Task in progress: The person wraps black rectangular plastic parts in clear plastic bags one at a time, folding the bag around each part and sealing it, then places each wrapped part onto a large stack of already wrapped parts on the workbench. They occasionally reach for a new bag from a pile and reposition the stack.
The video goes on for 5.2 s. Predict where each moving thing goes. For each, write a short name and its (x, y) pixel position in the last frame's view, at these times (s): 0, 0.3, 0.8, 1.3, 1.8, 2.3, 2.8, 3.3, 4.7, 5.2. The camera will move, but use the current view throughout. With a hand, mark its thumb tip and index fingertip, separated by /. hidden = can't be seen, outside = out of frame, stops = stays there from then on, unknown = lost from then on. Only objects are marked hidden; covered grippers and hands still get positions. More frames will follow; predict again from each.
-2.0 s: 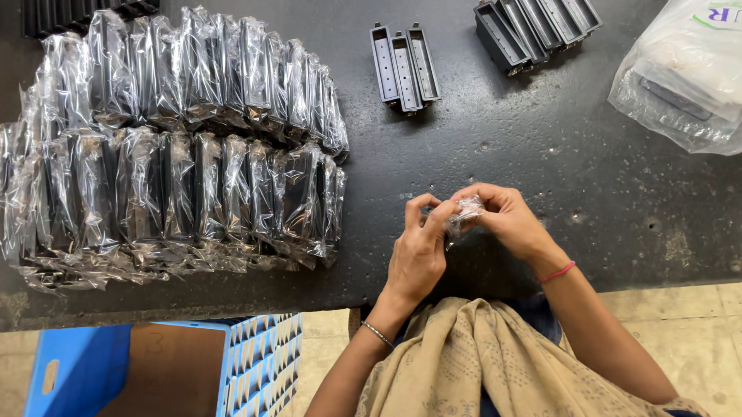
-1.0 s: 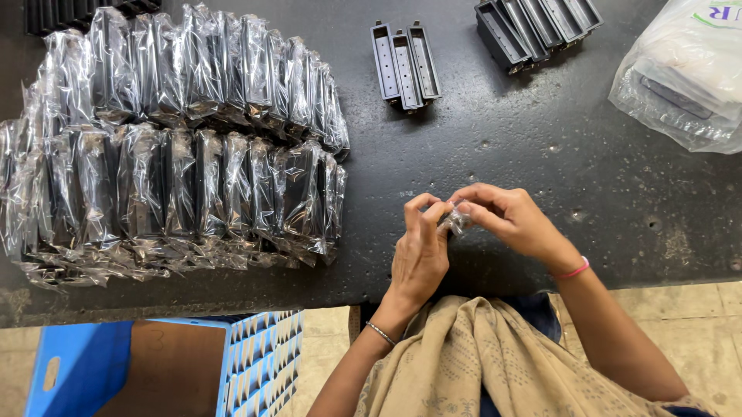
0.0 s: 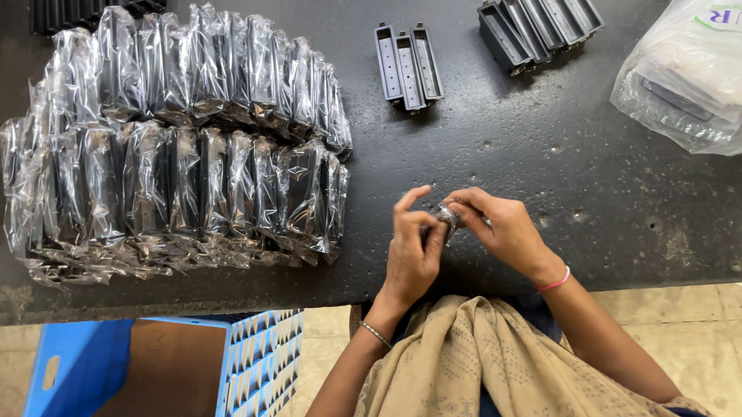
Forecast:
black plastic part wrapped in clear bag: (442, 221) (442, 227) (438, 219) (458, 210) (299, 160) (302, 178) (291, 178) stops
clear plastic bag: hidden hidden hidden hidden hidden hidden hidden hidden (455, 214) (469, 243)
left hand: (444, 225)/(431, 218) (445, 229)/(427, 214) (448, 222)/(428, 205) (470, 231)/(452, 186) (317, 167)/(282, 132) (322, 173)/(292, 138) (414, 184)/(402, 155) (456, 169)/(457, 157) (440, 167)/(441, 162) (463, 194)/(462, 188)
right hand: (455, 210)/(451, 198) (467, 215)/(453, 201) (457, 219)/(447, 197) (474, 192)/(464, 177) (443, 216)/(441, 178) (443, 222)/(436, 201) (558, 166)/(558, 149) (624, 128)/(659, 106) (443, 268)/(444, 263) (474, 197)/(477, 190)

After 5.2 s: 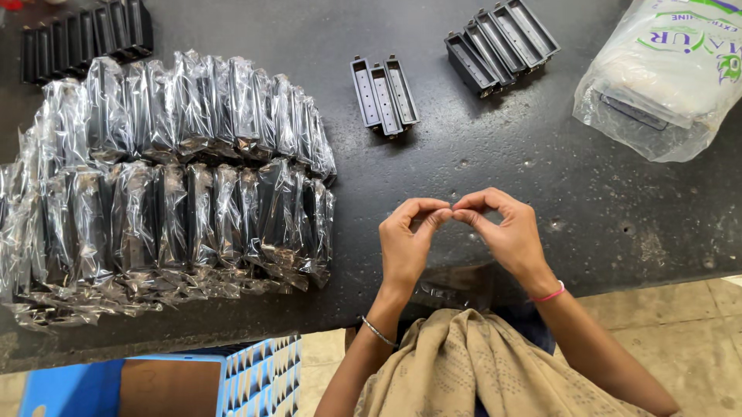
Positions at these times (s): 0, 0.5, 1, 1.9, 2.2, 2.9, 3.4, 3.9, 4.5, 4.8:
clear plastic bag: (454, 257) (458, 261) (460, 265) (482, 280) (466, 264) (456, 260) (488, 212) (478, 203) (486, 204) (465, 209)
left hand: (445, 211)/(443, 205) (441, 207)/(441, 217) (438, 211)/(438, 217) (430, 210)/(431, 224) (410, 197)/(412, 221) (416, 196)/(419, 214) (489, 249)/(498, 257) (494, 259)/(493, 274) (504, 274)/(500, 288) (399, 207)/(406, 204)
right hand: (456, 212)/(459, 206) (457, 220)/(458, 219) (455, 233)/(460, 226) (468, 230)/(450, 234) (506, 228)/(491, 254) (481, 266)/(464, 268) (484, 213)/(482, 177) (459, 206)/(472, 175) (440, 207)/(468, 159) (431, 235)/(448, 164)

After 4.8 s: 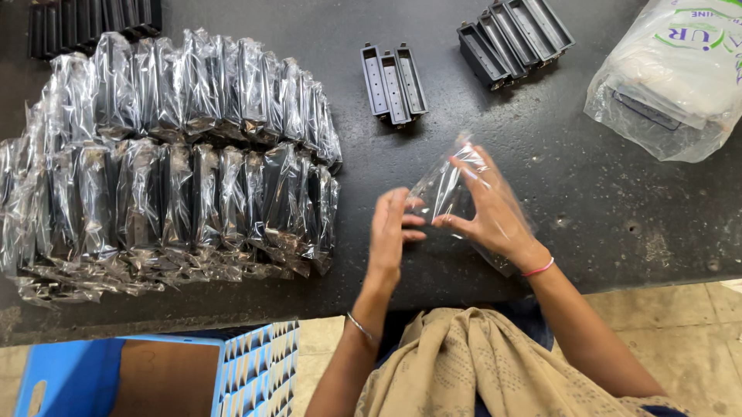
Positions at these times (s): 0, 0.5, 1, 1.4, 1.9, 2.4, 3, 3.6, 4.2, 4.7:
clear plastic bag: (470, 203) (422, 191) (411, 188) (408, 186) (402, 186) (412, 186) (428, 193) (433, 196) (434, 193) (449, 200)
black rectangular plastic part: (412, 81) (412, 81) (412, 81) (412, 81) (418, 87) (507, 149) (496, 218) (455, 198) (436, 203) (433, 201)
left hand: (403, 198)/(410, 195) (374, 177)/(360, 161) (463, 221)/(444, 176) (450, 202)/(444, 173) (454, 193)/(449, 172) (451, 193)/(449, 173) (469, 207)/(465, 183) (491, 221)/(489, 191) (493, 218)/(489, 186) (433, 196)/(444, 190)
right hand: (434, 227)/(455, 156) (438, 235)/(449, 176) (460, 218)/(447, 180) (475, 187)/(473, 177) (420, 126)/(433, 113) (532, 170)/(534, 173) (528, 223)/(514, 219) (482, 219)/(472, 197) (470, 227)/(465, 221) (514, 213)/(503, 207)

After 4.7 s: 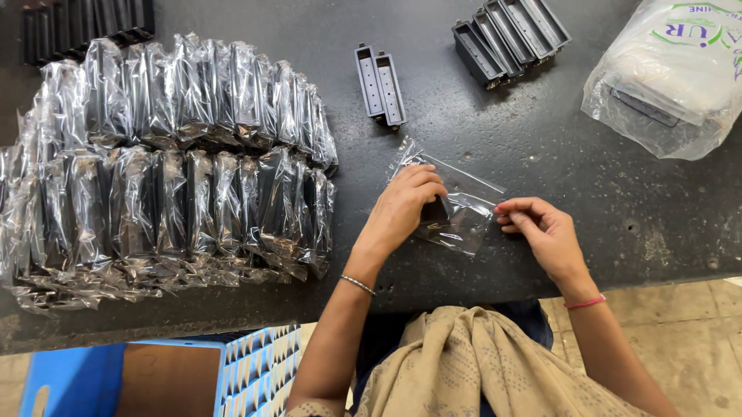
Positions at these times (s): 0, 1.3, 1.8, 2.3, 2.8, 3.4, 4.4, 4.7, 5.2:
clear plastic bag: (446, 200) (430, 217) (444, 233) (450, 242) (461, 245) (456, 243) (458, 225) stops
black rectangular plastic part: (430, 203) (436, 217) (449, 232) (445, 246) (453, 251) (442, 251) (445, 234) stops
left hand: (431, 197)/(441, 191) (427, 179)/(420, 185) (403, 198)/(360, 160) (444, 217)/(437, 213) (455, 234)/(452, 213) (460, 230)/(447, 203) (456, 227)/(445, 210) stops
right hand: (513, 212)/(501, 207) (482, 216)/(478, 197) (472, 221)/(464, 208) (465, 242)/(456, 226) (472, 240)/(461, 225) (466, 244)/(458, 216) (492, 210)/(482, 200) (484, 214)/(465, 209) (473, 224)/(465, 210)

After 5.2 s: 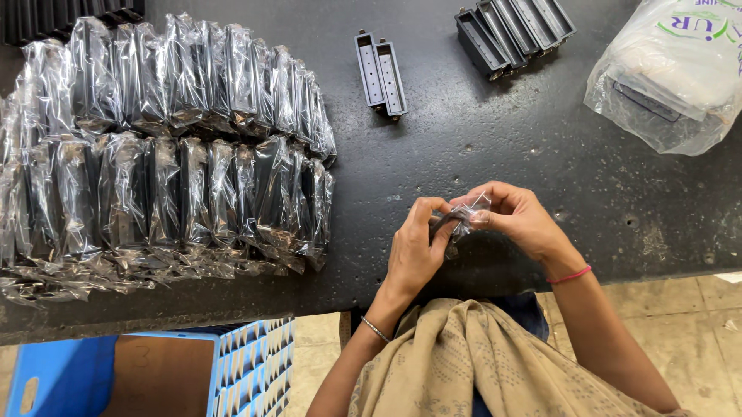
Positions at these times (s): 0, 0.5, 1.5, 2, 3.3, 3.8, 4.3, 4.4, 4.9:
clear plastic bag: (458, 219) (455, 218) (451, 225) (451, 229) (414, 223) (447, 226) (445, 225) (446, 226) (436, 227)
black rectangular plastic part: (444, 227) (444, 227) (442, 230) (444, 233) (410, 224) (439, 230) (437, 232) (438, 232) (431, 235)
left hand: (454, 222)/(443, 206) (453, 227)/(443, 207) (445, 227)/(453, 209) (450, 230)/(455, 212) (406, 206)/(409, 198) (442, 228)/(445, 214) (443, 228)/(439, 216) (442, 230)/(442, 221) (452, 235)/(441, 237)
right hand: (472, 217)/(464, 203) (466, 216)/(457, 194) (479, 205)/(462, 206) (467, 222)/(461, 214) (430, 225)/(428, 216) (463, 221)/(458, 213) (457, 220)/(450, 204) stops

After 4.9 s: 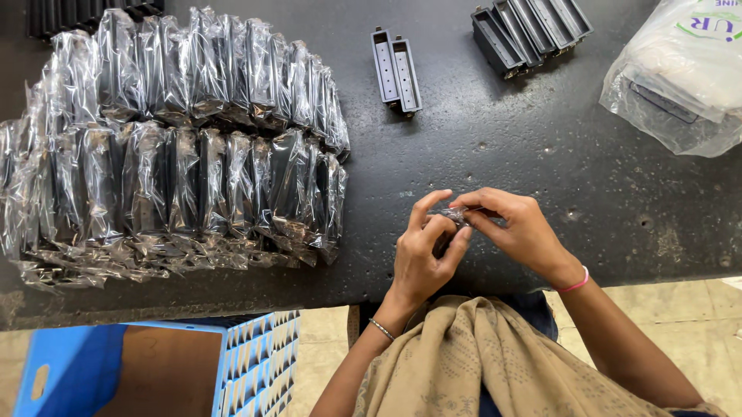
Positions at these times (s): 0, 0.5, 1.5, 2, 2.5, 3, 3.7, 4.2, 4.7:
clear plastic bag: (448, 224) (450, 227) (294, 160) (283, 175) (272, 170) stops
black rectangular plastic part: (443, 232) (444, 234) (294, 160) (283, 175) (272, 170) stops
black rectangular plastic part: (407, 75) (407, 75) (407, 75) (407, 75) (407, 75) (405, 76) (481, 109) stops
black rectangular plastic part: (386, 66) (386, 66) (386, 66) (386, 66) (386, 66) (385, 67) (436, 102) (440, 113) (437, 110)
left hand: (464, 232)/(452, 233) (453, 230)/(441, 223) (315, 153)/(313, 145) (312, 168)/(287, 131) (349, 149)/(333, 117) (396, 113)/(385, 83) (452, 138)/(443, 131) (462, 144)/(443, 136) (452, 137)/(437, 128)
right hand: (465, 216)/(456, 202) (477, 217)/(458, 207) (490, 210)/(479, 193) (482, 234)/(470, 222) (471, 242)/(461, 232) (409, 130)/(414, 97) (485, 144)/(491, 131) (648, 111)/(659, 93) (682, 61)/(692, 59)

